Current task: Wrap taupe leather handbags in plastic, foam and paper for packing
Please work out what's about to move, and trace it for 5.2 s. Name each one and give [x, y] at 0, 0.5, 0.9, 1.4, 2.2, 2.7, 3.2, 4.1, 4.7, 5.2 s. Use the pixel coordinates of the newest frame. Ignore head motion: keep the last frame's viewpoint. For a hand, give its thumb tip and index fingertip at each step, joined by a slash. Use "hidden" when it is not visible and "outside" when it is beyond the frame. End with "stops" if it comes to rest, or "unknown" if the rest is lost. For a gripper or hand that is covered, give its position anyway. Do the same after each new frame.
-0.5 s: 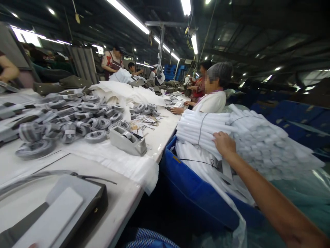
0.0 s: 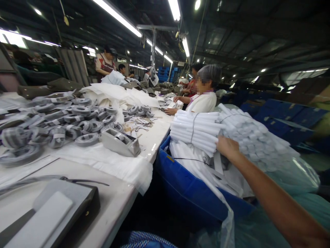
white foam tube: [201, 134] [164, 176] outside [65, 229] hidden hidden hidden hidden hidden hidden
thin white paper strip: hidden hidden hidden hidden hidden hidden hidden [112, 171] outside [96, 244]
right hand: [216, 141]/[219, 141] [185, 171]/[179, 165] [80, 247]/outside outside [79, 224]/[56, 231] [85, 217]/[87, 211] [46, 243]/[60, 214] [115, 166]/[114, 168] outside/[36, 237] outside/[42, 234]

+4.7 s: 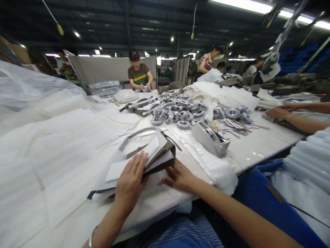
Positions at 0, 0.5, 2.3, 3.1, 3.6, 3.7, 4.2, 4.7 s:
taupe leather handbag with white padding: [137, 161] [141, 159] [151, 169] stops
thin white paper strip: [178, 196] [181, 197] [165, 138] [165, 143] [165, 143] [165, 143] [169, 142] [166, 143]
left hand: [146, 171]/[147, 155] [146, 170]/[154, 155] [162, 183]/[168, 172] stops
right hand: [162, 181]/[160, 164] [164, 176]/[161, 165] [164, 146]/[164, 144] [170, 141]/[163, 145] [159, 142]/[159, 139] [159, 141]/[160, 139] [164, 137]/[156, 134] [162, 144]/[154, 140]

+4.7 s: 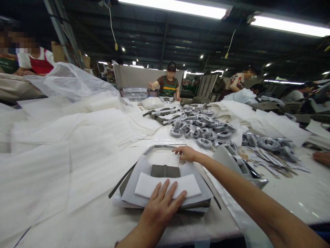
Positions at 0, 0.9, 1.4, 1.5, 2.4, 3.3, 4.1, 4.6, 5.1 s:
thin white paper strip: [184, 158] [197, 195] [197, 214] [197, 214] [197, 211] [197, 213] [203, 231] [206, 236] outside
left hand: [175, 203]/[185, 193] [173, 202]/[185, 192] [173, 202]/[186, 190] [174, 204]/[189, 193] [184, 214]/[192, 201] [179, 211]/[192, 200] [184, 217]/[193, 197] [186, 207]/[194, 195] [186, 208]/[194, 196]
right hand: [179, 159]/[172, 152] [204, 200]/[184, 189] [203, 216]/[191, 205] [204, 217]/[192, 206] [178, 180]/[176, 172] [206, 214]/[193, 207] [204, 229]/[194, 221] [212, 239]/[203, 230] outside/[202, 241]

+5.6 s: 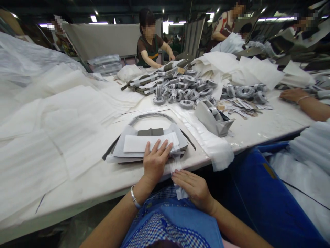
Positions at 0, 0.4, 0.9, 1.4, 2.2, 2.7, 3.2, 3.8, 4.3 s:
thin white paper strip: [177, 169] [175, 170] [179, 164] [173, 147] [173, 144] stops
piece of clear tape: hidden hidden hidden hidden hidden [216, 111] [237, 119] [236, 132] [173, 139]
right hand: [184, 184]/[171, 179] [182, 187]/[170, 182] [185, 162]/[170, 161] [168, 139]/[168, 139] [189, 115]/[188, 112] [212, 110]/[215, 114] [242, 117]/[240, 123] [240, 131]/[238, 132] [177, 139]/[180, 140]

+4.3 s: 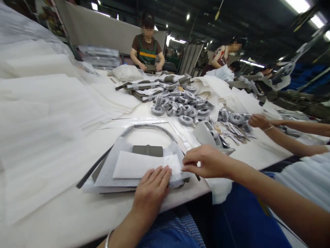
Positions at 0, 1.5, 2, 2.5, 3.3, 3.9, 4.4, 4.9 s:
taupe leather handbag with white padding: [145, 165] [146, 165] [148, 164] [150, 163] [153, 154] [144, 143] stops
thin white paper strip: [174, 172] [174, 172] [173, 172] [172, 171] [180, 154] [163, 125] [167, 133] [166, 129]
thin white paper strip: hidden hidden hidden hidden hidden hidden [199, 158] [199, 187]
right hand: [184, 169]/[187, 170] [166, 142]/[168, 140] [166, 151]/[164, 151] unknown

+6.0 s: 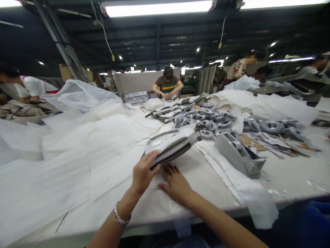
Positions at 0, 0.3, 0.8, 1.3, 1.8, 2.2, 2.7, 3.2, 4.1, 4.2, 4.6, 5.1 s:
taupe leather handbag with white padding: [171, 145] [176, 159] [178, 173] [178, 172] [179, 172] [179, 174] [182, 172] [182, 171] [178, 171] [179, 172] [180, 172] [181, 174]
thin white paper strip: [190, 134] [197, 152] hidden hidden hidden hidden [202, 165] [205, 162] [201, 167] [202, 169] [205, 170] [205, 173]
thin white paper strip: [179, 212] [172, 185] [166, 158] [161, 153] [161, 156] [158, 164] [172, 189] [170, 189] [169, 200] [169, 203] [171, 207] [174, 221]
left hand: [155, 163]/[159, 151] [161, 177]/[168, 169] [169, 198]/[176, 190] [167, 199]/[176, 191] [172, 198]/[178, 193] [170, 198]/[177, 191] [170, 200]/[170, 191] [165, 201]/[173, 191] [162, 198]/[170, 188] stops
right hand: [160, 187]/[161, 169] [173, 206]/[164, 206] [161, 151]/[164, 149] [159, 150]/[161, 151] [151, 152]/[153, 152] [154, 159]/[154, 159] [178, 193]/[169, 194] [171, 169]/[168, 167] [186, 211]/[174, 201] [190, 225]/[176, 215] [178, 230]/[166, 225] [189, 246]/[172, 243]

